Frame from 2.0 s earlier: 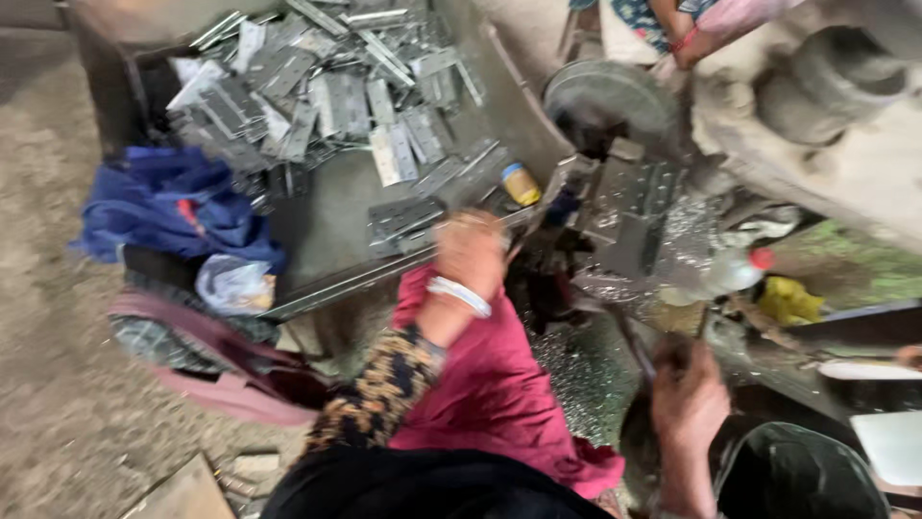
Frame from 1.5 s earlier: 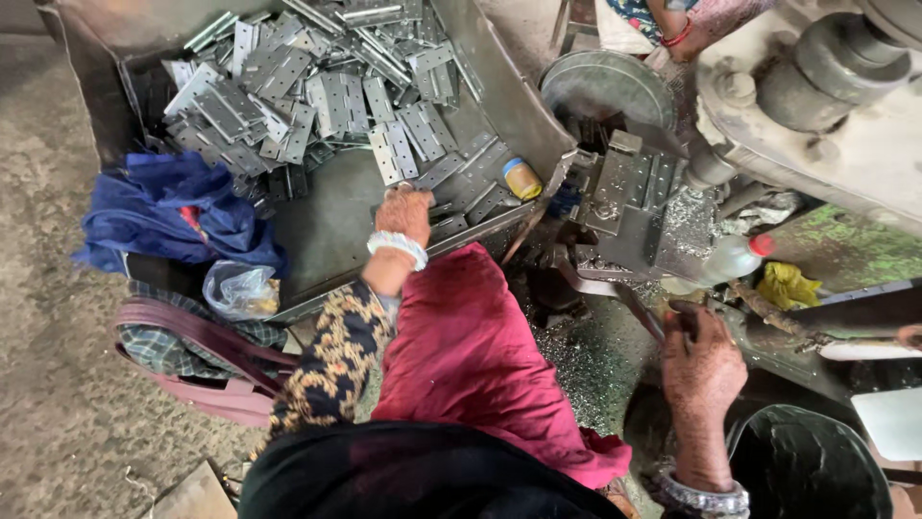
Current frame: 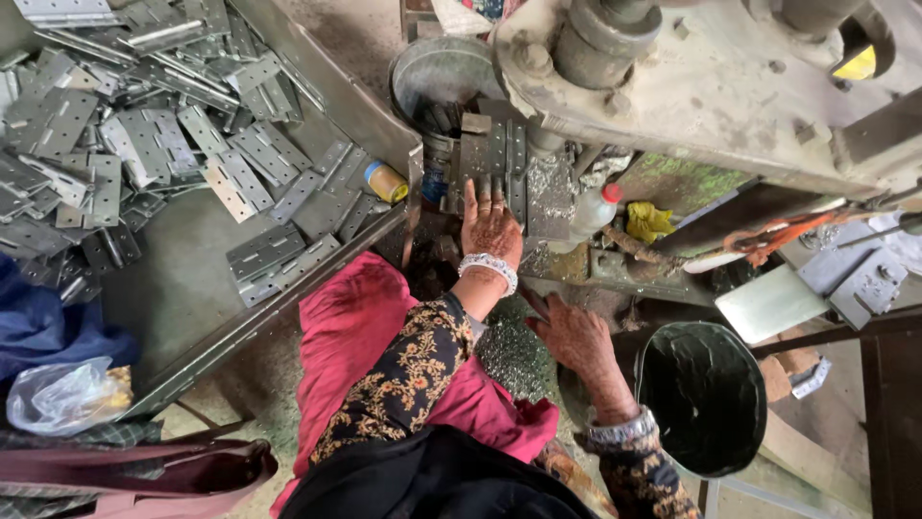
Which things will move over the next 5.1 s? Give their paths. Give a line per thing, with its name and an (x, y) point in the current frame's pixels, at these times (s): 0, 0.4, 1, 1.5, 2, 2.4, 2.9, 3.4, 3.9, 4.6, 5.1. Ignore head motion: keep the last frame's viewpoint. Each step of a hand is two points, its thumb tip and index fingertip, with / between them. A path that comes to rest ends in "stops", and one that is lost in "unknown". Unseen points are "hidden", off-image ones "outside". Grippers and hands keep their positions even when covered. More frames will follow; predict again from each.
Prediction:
metal drill press lever: (530, 298) (529, 318) (524, 319) (524, 321) (521, 321) (525, 286) (527, 286) (525, 327) (526, 319) (527, 324) (531, 314)
steel hinge: (506, 185) (505, 171) (507, 166) (509, 159) (507, 168) (483, 232) (499, 222) (504, 208) (504, 200) (510, 187) (508, 180)
left hand: (515, 222)/(498, 202) (515, 230)/(498, 216) (509, 222)/(503, 201) (509, 206)/(506, 180) (490, 187)/(481, 171) (487, 254)/(498, 237) (500, 241)/(498, 223) (517, 229)/(500, 204) (508, 229)/(504, 216) (502, 230)/(502, 206) (507, 224)/(503, 204)
right hand: (534, 325)/(556, 309) (531, 331)/(554, 331) (525, 337)/(545, 337) (533, 346)/(545, 342) (522, 349)/(541, 334) (547, 283)/(568, 258) (534, 284)/(558, 267) (530, 347)/(546, 343) (537, 347)/(548, 339) (532, 341)/(551, 335) (531, 338)/(552, 336)

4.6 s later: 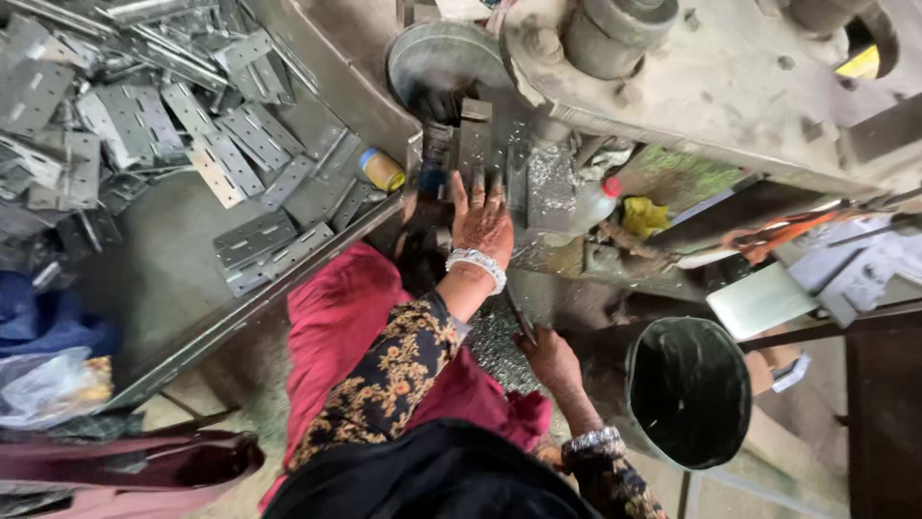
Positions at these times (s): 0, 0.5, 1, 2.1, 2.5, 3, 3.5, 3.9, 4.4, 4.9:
metal drill press lever: (519, 316) (523, 306) (521, 298) (514, 313) (521, 275) (524, 276) (527, 294) (520, 294) (512, 294) (510, 306)
steel hinge: (507, 177) (506, 170) (507, 158) (509, 150) (507, 154) (507, 154) (507, 154) (507, 154) (507, 154) hidden
steel hinge: (287, 182) (287, 182) (287, 182) (287, 182) (287, 182) (277, 172) (530, 255) (545, 280) (496, 213) (503, 179)
left hand: (497, 221)/(497, 196) (502, 215)/(498, 195) (495, 204)/(501, 180) (505, 186)/(501, 162) (369, 199)/(364, 189) (290, 174)/(289, 171) (520, 263)/(515, 245) (529, 275)/(524, 252) (502, 234)/(481, 227) (508, 211)/(487, 188)
right hand: (523, 333)/(542, 328) (523, 331)/(543, 329) (529, 330)/(543, 330) (511, 340)/(528, 339) (546, 282)/(559, 270) (546, 286)/(563, 280) (530, 299)/(559, 268) (549, 298)/(548, 276) (518, 310)/(539, 280) (507, 328)/(526, 319)

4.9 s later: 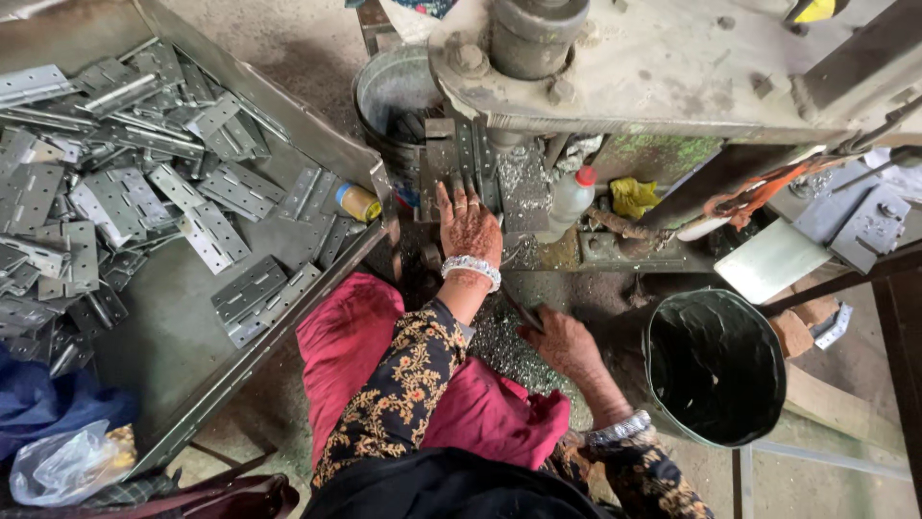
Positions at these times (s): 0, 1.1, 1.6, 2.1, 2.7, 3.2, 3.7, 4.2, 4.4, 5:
metal drill press lever: (519, 308) (516, 313) (521, 307) (515, 292) (511, 288) (512, 289) (509, 284) (511, 290) (514, 297) (511, 311)
steel hinge: (483, 187) (479, 174) (477, 171) (478, 186) (479, 195) (477, 185) (489, 206) (482, 225) (485, 209) (480, 197)
left hand: (498, 216)/(474, 197) (487, 218)/(475, 203) (477, 204)/(471, 184) (470, 242)/(467, 218) (502, 232)/(468, 187) (482, 201)/(468, 176) (484, 220)/(484, 202) (497, 242)/(474, 231) (488, 219)/(476, 207) (490, 203)/(469, 178)
right hand: (519, 331)/(538, 319) (524, 330)/(537, 329) (524, 331)/(536, 321) (529, 288)/(548, 265) (528, 283)/(545, 264) (527, 286)/(544, 265) (527, 286)/(540, 270) (522, 295)/(540, 272) (528, 312)/(544, 289) (518, 335)/(534, 324)

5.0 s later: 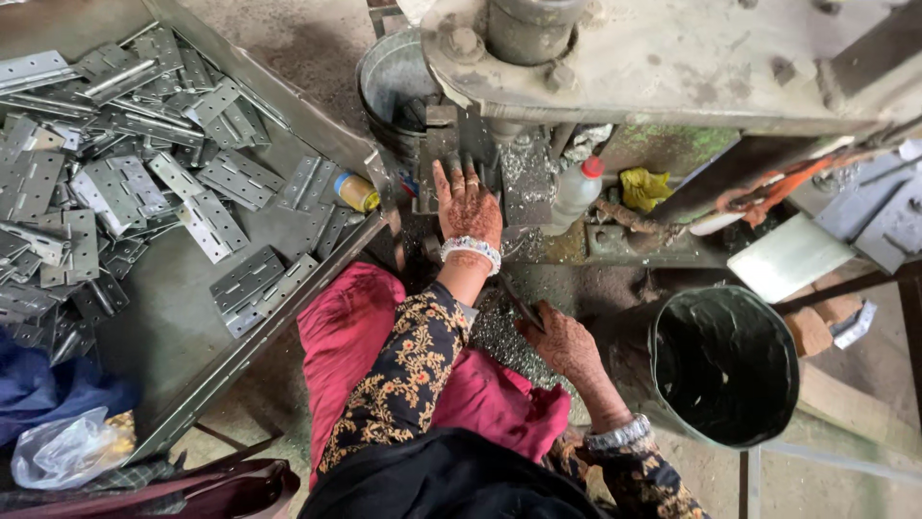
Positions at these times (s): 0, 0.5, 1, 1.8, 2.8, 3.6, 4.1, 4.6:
metal drill press lever: (516, 303) (519, 307) (519, 308) (524, 309) (532, 272) (524, 281) (520, 286) (521, 304)
steel hinge: (484, 187) (487, 188) (481, 170) (483, 145) (480, 146) (480, 146) hidden hidden
steel hinge: (246, 278) (246, 278) (246, 278) (246, 278) (265, 264) (477, 215) (482, 194) (483, 179)
left hand: (495, 193)/(475, 167) (494, 215)/(476, 194) (491, 206)/(480, 182) (490, 183)/(483, 165) (289, 279)/(245, 237) (492, 217)/(488, 197) (493, 229)/(477, 203) (493, 217)/(479, 189)
right hand: (522, 328)/(539, 316) (523, 327)/(543, 327) (522, 332)/(539, 332) (530, 334)/(545, 328) (551, 258)/(565, 250) (533, 273)/(553, 256) (523, 301)/(545, 277) (522, 327)/(543, 327)

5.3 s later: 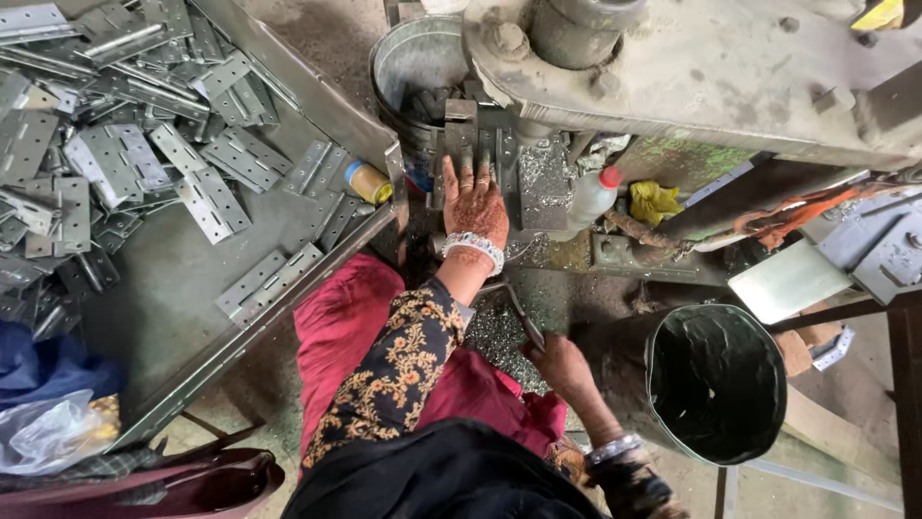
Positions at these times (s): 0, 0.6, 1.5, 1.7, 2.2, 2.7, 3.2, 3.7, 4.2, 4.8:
metal drill press lever: (521, 316) (525, 315) (526, 283) (524, 280) (525, 313) (519, 311) (520, 311) (521, 307) (533, 306) (530, 275)
steel hinge: (497, 159) (491, 156) (491, 210) (493, 195) (498, 188) (496, 193) (496, 174) (496, 155) stops
steel hinge: (269, 284) (269, 284) (269, 284) (269, 284) (269, 284) (269, 284) (269, 284) (269, 284) (269, 284) (272, 226)
left hand: (497, 198)/(491, 172) (495, 186)/(488, 171) (493, 229)/(486, 212) (507, 231)/(491, 217) (509, 212)/(487, 175) (506, 226)/(494, 200) (496, 209)/(490, 185) (489, 201)/(483, 187) (481, 204)/(482, 177) (312, 229)/(298, 221)
right hand: (522, 338)/(541, 333) (521, 339)/(540, 319) (542, 276)/(560, 260) (530, 284)/(553, 262) (525, 331)/(544, 321) (522, 333)/(539, 323) (519, 333)/(538, 323) (534, 325)/(551, 320) (548, 328)/(567, 299) (550, 281)/(564, 273)

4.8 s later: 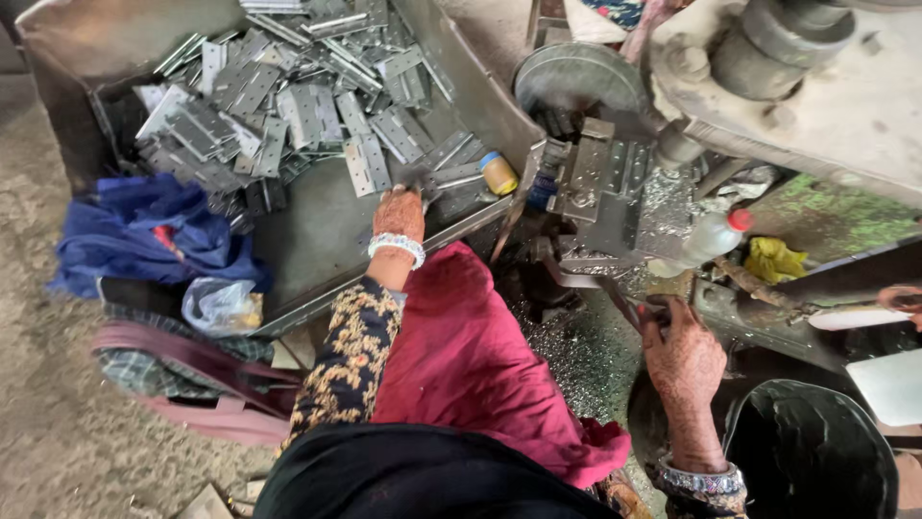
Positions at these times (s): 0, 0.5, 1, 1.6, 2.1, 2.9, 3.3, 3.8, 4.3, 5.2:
metal drill press lever: (621, 301) (617, 301) (616, 319) (603, 319) (594, 342) (595, 341) (595, 338) (595, 334) (595, 335) (604, 302)
steel hinge: (412, 190) (467, 194) (648, 292) (614, 227) (621, 208) (621, 198) (627, 177) (624, 170) (621, 169) (617, 185)
left hand: (427, 208)/(417, 198) (451, 214)/(452, 195) (633, 300)/(629, 287) (607, 259)/(582, 230) (614, 238)/(598, 210) (602, 236)/(598, 219) (595, 220)/(594, 199) (600, 210)/(600, 195) (598, 204)/(601, 184) (611, 220)/(601, 188)
right hand: (641, 312)/(657, 309) (630, 315)/(652, 291) (638, 321)/(644, 303) (615, 337)/(637, 304) (591, 363)/(610, 365) (600, 353)/(611, 357) (613, 355)/(615, 345) (596, 360)/(618, 349) (589, 356)/(607, 353) (620, 316)/(646, 304)

